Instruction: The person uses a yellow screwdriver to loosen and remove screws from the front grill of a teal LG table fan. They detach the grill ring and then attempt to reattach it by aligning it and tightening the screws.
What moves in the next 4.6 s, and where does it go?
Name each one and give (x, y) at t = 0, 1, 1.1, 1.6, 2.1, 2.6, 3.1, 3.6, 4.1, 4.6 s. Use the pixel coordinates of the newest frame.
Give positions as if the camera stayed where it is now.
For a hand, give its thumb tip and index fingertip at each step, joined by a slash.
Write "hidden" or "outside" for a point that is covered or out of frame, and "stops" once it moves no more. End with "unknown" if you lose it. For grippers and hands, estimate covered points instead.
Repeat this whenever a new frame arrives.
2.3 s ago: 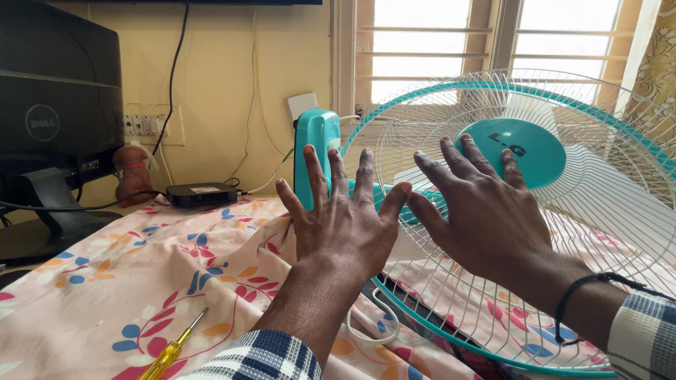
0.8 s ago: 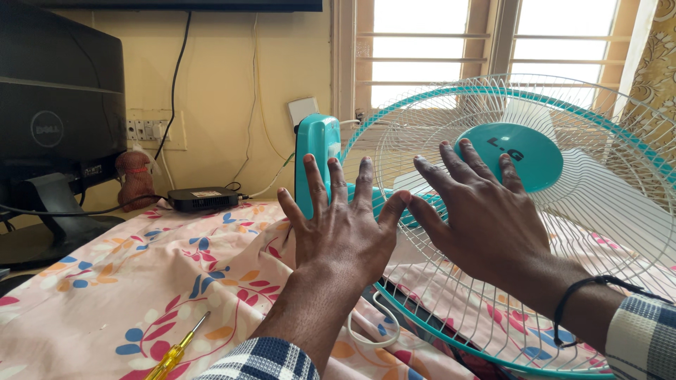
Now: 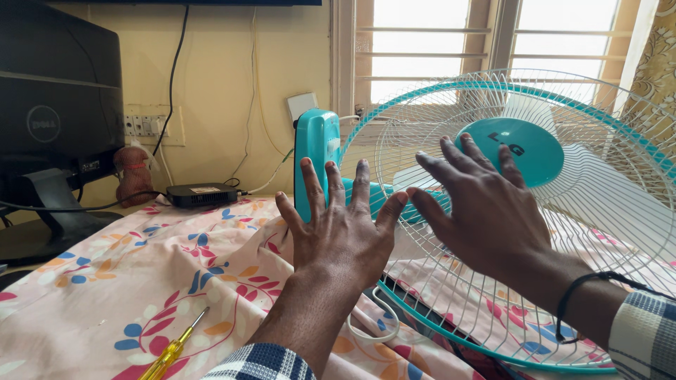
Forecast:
teal LG table fan: (496, 188) (496, 188) (496, 188) (482, 202) (483, 197) (479, 189) (410, 179) (376, 189) (363, 206) (378, 213)
teal plastic grill ring: (491, 85) (491, 85) (491, 85) (497, 92) (494, 90) (495, 94) (425, 100) (386, 109) (392, 90) (408, 88)
left hand: (404, 197)/(360, 160) (360, 173)/(324, 152) (339, 173)/(306, 152) (303, 207)/(279, 198) (318, 192)/(290, 190) (317, 169)/(298, 164) (252, 175)/(232, 171) (214, 202)/(191, 208) (246, 204)/(236, 224) (276, 201)/(263, 210)
right hand: (410, 197)/(420, 154) (598, 215)/(622, 174) (658, 192)/outside outside outside/(657, 228) outside/(668, 226) (584, 176)/(602, 194) (536, 156)/(568, 163) (547, 173)/(548, 184) (579, 204)/(516, 224)

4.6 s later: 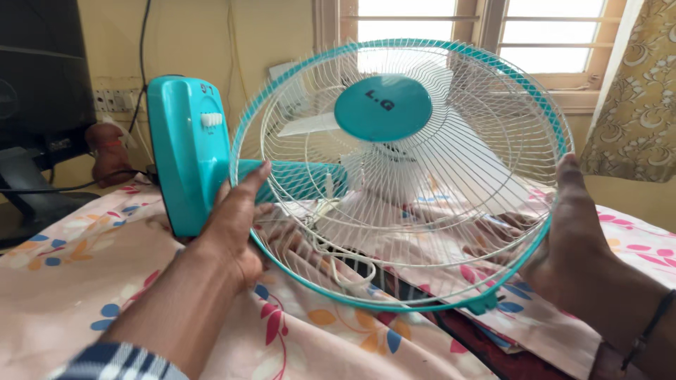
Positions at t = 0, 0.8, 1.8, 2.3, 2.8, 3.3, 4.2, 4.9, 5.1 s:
teal LG table fan: (368, 164) (360, 160) (373, 165) (383, 151) (385, 159) (378, 161) (368, 168) stops
teal plastic grill ring: (399, 42) (392, 39) (398, 47) (406, 36) (405, 37) (397, 38) (390, 40) (391, 35) (397, 16)
left hand: (268, 164)/(256, 176) (257, 149)/(284, 192) (281, 160)/(287, 191) (299, 143)/(296, 193) (301, 153)/(274, 200) (263, 126)/(253, 170) (286, 235)/(267, 233) (298, 223)/(263, 227) (318, 240)/(272, 243)
right hand: (570, 158)/(508, 183) (512, 168)/(466, 180) (537, 253)/(537, 245) (547, 260)/(548, 250) (553, 147)/(538, 169) (511, 178)/(501, 209) (517, 210)/(517, 222) (532, 192)/(544, 179) (540, 169)/(553, 151)

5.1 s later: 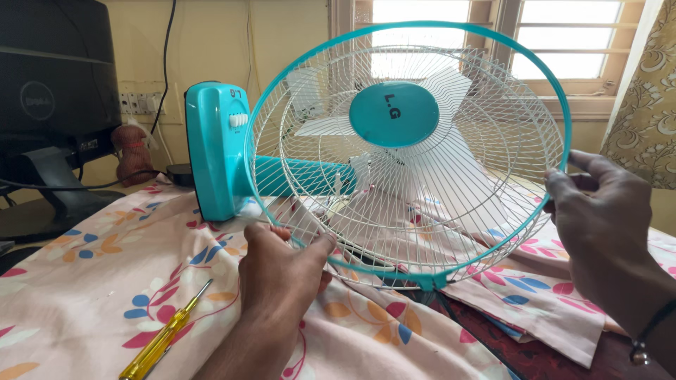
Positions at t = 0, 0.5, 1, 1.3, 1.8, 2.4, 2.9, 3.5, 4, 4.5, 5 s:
teal plastic grill ring: (412, 24) (405, 35) (410, 36) (410, 36) (410, 36) (408, 41) (391, 41) (391, 41) (384, 40) (399, 36) (410, 32)
yellow screwdriver: (169, 330) (169, 330) (208, 291) (232, 263) (432, 240) (517, 231) (493, 183) (456, 164) (500, 210) (507, 166) (562, 184)
left hand: (332, 237)/(287, 240) (399, 267)/(383, 264) (197, 293)/(190, 286) (234, 274)/(221, 268) (434, 193)/(421, 194) (448, 301)/(433, 273) (455, 260)/(442, 247) (423, 164)/(440, 198) (418, 151)/(438, 165) (470, 183)/(477, 200) (236, 212)/(223, 219)
right hand: (550, 173)/(563, 155) (526, 147)/(532, 145) (517, 159)/(560, 131) (468, 210)/(472, 208) (446, 272)/(415, 266) (532, 252)/(512, 250) (503, 205)/(492, 193) (472, 185)/(455, 170) (495, 225)/(487, 199) (475, 177)/(466, 188) (531, 195)/(516, 196)

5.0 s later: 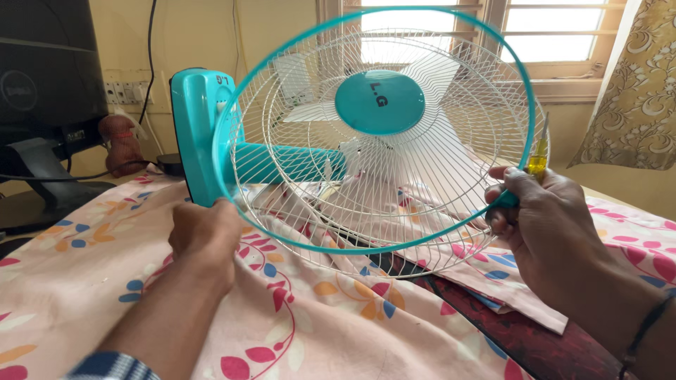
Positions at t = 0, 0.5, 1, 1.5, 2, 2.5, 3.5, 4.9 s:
teal plastic grill ring: (391, 8) (344, 266) (262, 160) (255, 35) (263, 55) (228, 53) (243, 50) (222, 51)
yellow screwdriver: (539, 160) (545, 145) (476, 124) (439, 131) (437, 179) (447, 196) (417, 143) (421, 165)
left hand: (218, 197)/(206, 204) (192, 194)/(196, 211) (270, 165)/(262, 136) (440, 141)/(411, 147) (331, 136)/(365, 184) (388, 131)/(411, 175) (386, 231)/(399, 135) (382, 178)/(379, 154)
right hand: (510, 174)/(496, 175) (516, 160)/(501, 156) (458, 142)/(435, 148) (448, 141)/(416, 148) (444, 193)/(433, 185) (433, 184)/(428, 188) (402, 151)/(401, 151) (414, 165)/(399, 171)

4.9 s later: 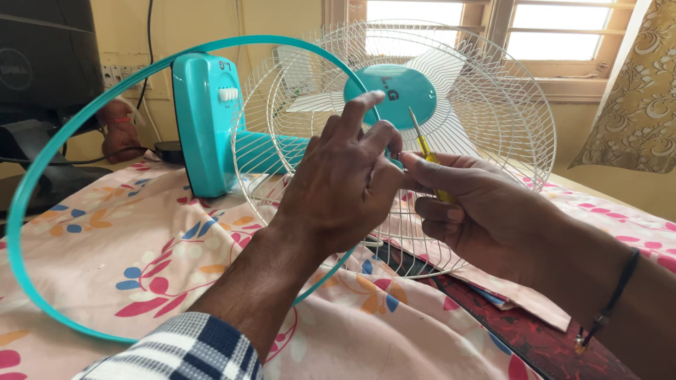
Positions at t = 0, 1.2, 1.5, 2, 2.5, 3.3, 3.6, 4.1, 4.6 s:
teal plastic grill ring: (232, 40) (174, 56) (182, 100) (198, 120) (184, 125) (184, 122) (182, 124) (189, 122) (188, 121)
yellow screwdriver: (430, 160) (408, 192) (409, 214) (410, 184) (405, 203) (397, 212) (387, 214) (401, 200) (394, 201)
left hand: (390, 172)/(387, 149) (320, 136)/(315, 164) (318, 145)/(331, 171) (300, 115)/(323, 144) (290, 129)/(325, 158) (287, 134)/(322, 168) (282, 140)/(318, 178) (284, 130)/(322, 163) (288, 131)/(320, 164)
right hand: (423, 161)/(406, 167) (416, 207)/(399, 191) (422, 232)/(409, 213) (424, 198)/(413, 187) (440, 201)/(428, 233) (433, 215)/(410, 211) (420, 227)/(397, 222) (435, 213)/(410, 208) (427, 219)/(406, 205)

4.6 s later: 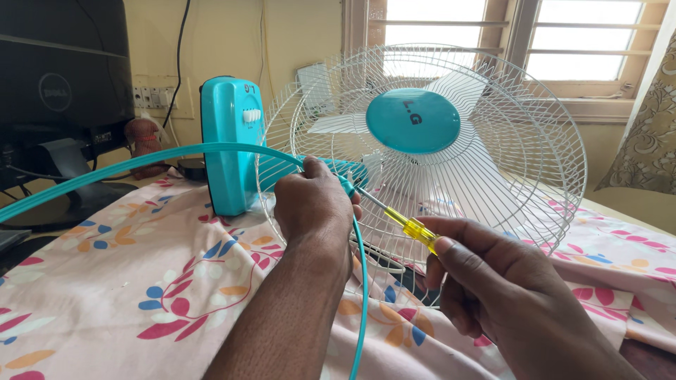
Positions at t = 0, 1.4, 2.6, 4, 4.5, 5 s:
teal plastic grill ring: (211, 147) (208, 146) (201, 128) (198, 107) (201, 106) (215, 111)
yellow screwdriver: (416, 229) (420, 227) (426, 219) (446, 148) (426, 171) (416, 171)
left hand: (309, 156)/(340, 189) (307, 152)/(342, 188) (301, 132)/(336, 167) (302, 105)/(330, 136) (319, 107)/(348, 140) (313, 108)/(342, 145)
right hand: (452, 250)/(428, 233) (454, 250)/(433, 238) (454, 243)/(440, 227) (473, 164)/(453, 162) (457, 178)/(434, 186) (442, 176)/(429, 202)

